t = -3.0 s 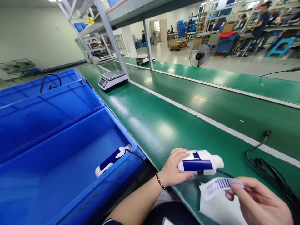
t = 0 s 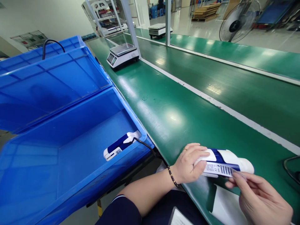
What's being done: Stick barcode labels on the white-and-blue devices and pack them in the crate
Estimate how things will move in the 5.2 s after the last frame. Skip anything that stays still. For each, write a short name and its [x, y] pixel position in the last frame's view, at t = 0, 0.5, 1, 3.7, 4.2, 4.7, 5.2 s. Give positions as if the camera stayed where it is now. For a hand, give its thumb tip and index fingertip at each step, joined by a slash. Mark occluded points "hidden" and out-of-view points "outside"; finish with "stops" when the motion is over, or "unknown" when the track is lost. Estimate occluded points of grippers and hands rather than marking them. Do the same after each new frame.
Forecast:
white-and-blue corded device: [222, 162] [223, 163] hidden [119, 134] [120, 134] [118, 130] [118, 130]
nearly empty barcode label sheet: [228, 207] [228, 207] [228, 207] [228, 207] [163, 156] [207, 149] [212, 154]
barcode label: [219, 169] [220, 170] [227, 169] hidden hidden hidden hidden
left hand: [208, 165]/[211, 156] [210, 180]/[210, 155] unknown
right hand: [232, 175]/[236, 173] [243, 180]/[240, 175] [183, 172]/[186, 149] [191, 193]/[184, 189] [163, 154]/[166, 133] [277, 171]/[276, 146] [275, 178]/[275, 163]

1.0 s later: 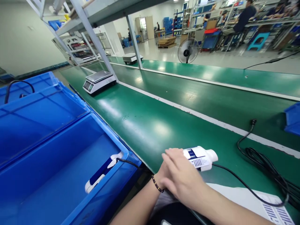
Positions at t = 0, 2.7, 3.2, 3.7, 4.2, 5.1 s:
nearly empty barcode label sheet: [251, 203] [251, 203] [148, 190] [195, 158] [208, 161] [224, 168]
right hand: [165, 177]/[165, 156] [178, 197]/[172, 195] [148, 168]/[149, 146] [226, 153]/[226, 135] [235, 160]/[232, 148] [269, 161]/[299, 150]

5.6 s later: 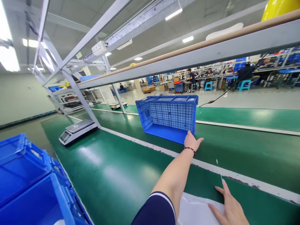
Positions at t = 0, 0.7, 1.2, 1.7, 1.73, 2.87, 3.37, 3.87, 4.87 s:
white-and-blue corded device: hidden hidden hidden hidden hidden outside [264, 152] [160, 178] outside
shallow blue plastic crate: [167, 118] [169, 130] [152, 154] [110, 146] [107, 146] [102, 145] stops
nearly empty barcode label sheet: [201, 211] [194, 203] [196, 206] [198, 209] [199, 211] outside stops
barcode label: [219, 169] [224, 169] [227, 170] [230, 171] [229, 171] outside [239, 140] [156, 137] outside
left hand: [202, 138]/[190, 132] [162, 129]/[160, 127] [150, 175]/[148, 171] [125, 153]/[121, 152] [126, 152]/[122, 150] outside/[219, 218] [197, 198]/[200, 187] [171, 191]/[150, 165] outside

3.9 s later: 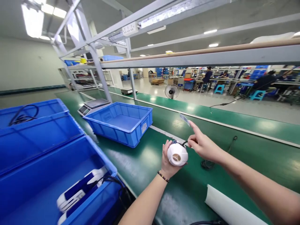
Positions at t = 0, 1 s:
white-and-blue corded device: [177, 154] [164, 188]
barcode label: [185, 119] [181, 186]
left hand: [186, 164]/[169, 143] [164, 211]/[159, 181]
right hand: [191, 141]/[189, 121] [191, 188]/[193, 183]

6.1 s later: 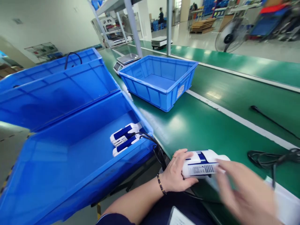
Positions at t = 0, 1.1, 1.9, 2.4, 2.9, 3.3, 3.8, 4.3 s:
white-and-blue corded device: [204, 164] [205, 154] [65, 109] [114, 123] [132, 122] [132, 122] hidden hidden
nearly empty barcode label sheet: [284, 200] [284, 200] [284, 200] [284, 200] [284, 200] [289, 211] [249, 188] [235, 176]
left hand: [198, 183]/[192, 155] [197, 164]/[200, 141] [101, 124]/[87, 94] [120, 121]/[119, 118] [126, 111]/[126, 107] [286, 170]/[282, 158] outside outside
right hand: [217, 171]/[214, 162] [219, 152]/[210, 146] unknown

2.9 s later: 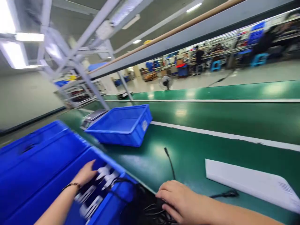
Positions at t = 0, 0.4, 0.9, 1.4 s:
nearly empty barcode label sheet: [251, 183] [247, 181] [229, 181] [216, 176]
left hand: [101, 164]/[101, 160] [202, 153]/[201, 147] [260, 179]/[256, 176] [247, 170]/[250, 176]
right hand: [167, 208]/[157, 200] [238, 170]/[228, 166] [283, 176]/[266, 166] [268, 178]/[258, 176]

